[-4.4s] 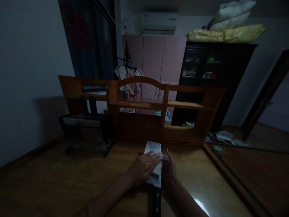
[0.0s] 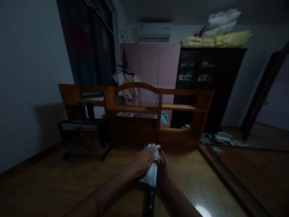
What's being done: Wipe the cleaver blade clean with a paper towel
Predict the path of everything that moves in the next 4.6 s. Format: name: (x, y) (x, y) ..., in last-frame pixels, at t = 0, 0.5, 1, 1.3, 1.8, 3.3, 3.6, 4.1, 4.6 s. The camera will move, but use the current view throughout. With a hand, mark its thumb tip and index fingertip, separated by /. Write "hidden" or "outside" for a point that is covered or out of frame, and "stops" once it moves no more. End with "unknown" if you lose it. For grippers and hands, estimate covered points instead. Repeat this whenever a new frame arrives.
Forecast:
white paper towel: (154, 153) (152, 161) (158, 151) (157, 151) (148, 154) (147, 155) (143, 162) (145, 163) (149, 164)
left hand: (155, 157)/(158, 150) (154, 166)/(156, 158) (161, 155)/(164, 150) (161, 156)/(163, 150) (149, 159)/(150, 156) (147, 158)/(153, 152) (143, 158)/(151, 157) (144, 161)/(151, 159) (146, 167)/(155, 166)

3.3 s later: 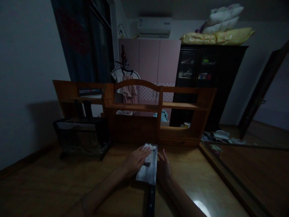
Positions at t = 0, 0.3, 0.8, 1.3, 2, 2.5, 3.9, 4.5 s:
white paper towel: (147, 155) (143, 162) (146, 163) (150, 164) (152, 165) stops
left hand: (147, 158)/(154, 152) (144, 157)/(151, 157) (144, 161)/(152, 159) (146, 167)/(155, 166) (148, 171)/(159, 166) (147, 173)/(158, 164) (148, 171)/(158, 163) (148, 168)/(157, 160)

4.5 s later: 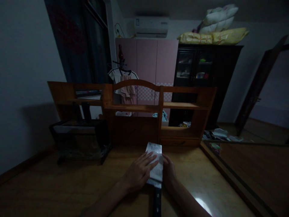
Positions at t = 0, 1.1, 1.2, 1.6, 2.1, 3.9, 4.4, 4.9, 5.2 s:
white paper towel: (156, 168) (153, 170) (152, 168) (158, 163) (162, 149) (163, 152) (163, 156) (163, 173) (165, 157)
left hand: (152, 170)/(160, 162) (148, 170)/(156, 165) (147, 167)/(154, 162) (157, 162)/(162, 158) (160, 150)/(163, 146) (161, 155)/(167, 150) (161, 161)/(167, 155) (161, 174)/(168, 169) (166, 158)/(168, 154)
right hand: (161, 155)/(158, 156) (161, 154)/(156, 156) (161, 154)/(154, 155) (162, 153)/(157, 154) (161, 152)/(155, 150) (168, 150)/(162, 147) (168, 151)/(161, 152) (167, 150)/(161, 158) (168, 150)/(163, 151)

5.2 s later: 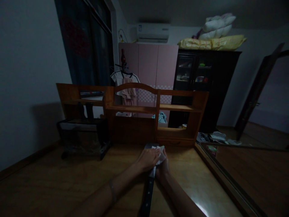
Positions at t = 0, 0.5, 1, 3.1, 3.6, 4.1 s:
white paper towel: (159, 155) (159, 149) (151, 154) (150, 162) stops
left hand: (160, 156)/(162, 152) (161, 149)/(162, 146) (149, 156)/(152, 150) unknown
right hand: (163, 148)/(158, 149) (163, 149)/(156, 146) (161, 148)/(153, 147) (160, 149)/(153, 151) stops

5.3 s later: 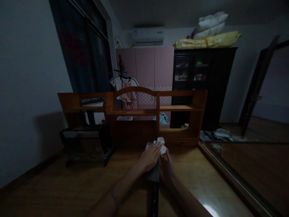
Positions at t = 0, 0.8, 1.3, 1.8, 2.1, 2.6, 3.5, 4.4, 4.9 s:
white paper towel: (160, 146) (157, 172) (150, 166) (150, 172) (149, 167) (149, 176) (151, 172) (156, 169) (151, 162)
left hand: (161, 153)/(163, 146) (154, 175)/(164, 172) (144, 169)/(154, 165) (143, 173)/(153, 171) (143, 169)/(153, 166) (144, 180)/(153, 178) (146, 177)/(156, 173) (150, 180)/(161, 172) (148, 171)/(156, 162)
right hand: (164, 150)/(158, 149) (165, 151)/(158, 154) (166, 151)/(157, 152) (165, 151)/(159, 153) (166, 151)/(156, 153) (166, 151)/(159, 156) (164, 151)/(154, 153) stops

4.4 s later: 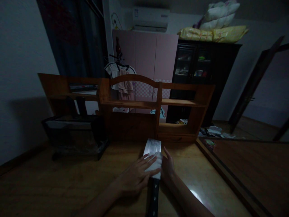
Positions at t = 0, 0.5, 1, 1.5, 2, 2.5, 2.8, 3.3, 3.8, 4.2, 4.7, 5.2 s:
white paper towel: (155, 165) (150, 158) (153, 162) (155, 164) (155, 164) (151, 160) (150, 159) (151, 160) (149, 160) (152, 162) stops
left hand: (149, 177)/(161, 169) (146, 168)/(156, 158) (148, 170)/(158, 162) (149, 174)/(159, 164) (151, 173)/(159, 165) (152, 174)/(156, 158) (151, 172)/(155, 155) (149, 169)/(155, 157) (149, 168)/(154, 157) (148, 171)/(156, 163) stops

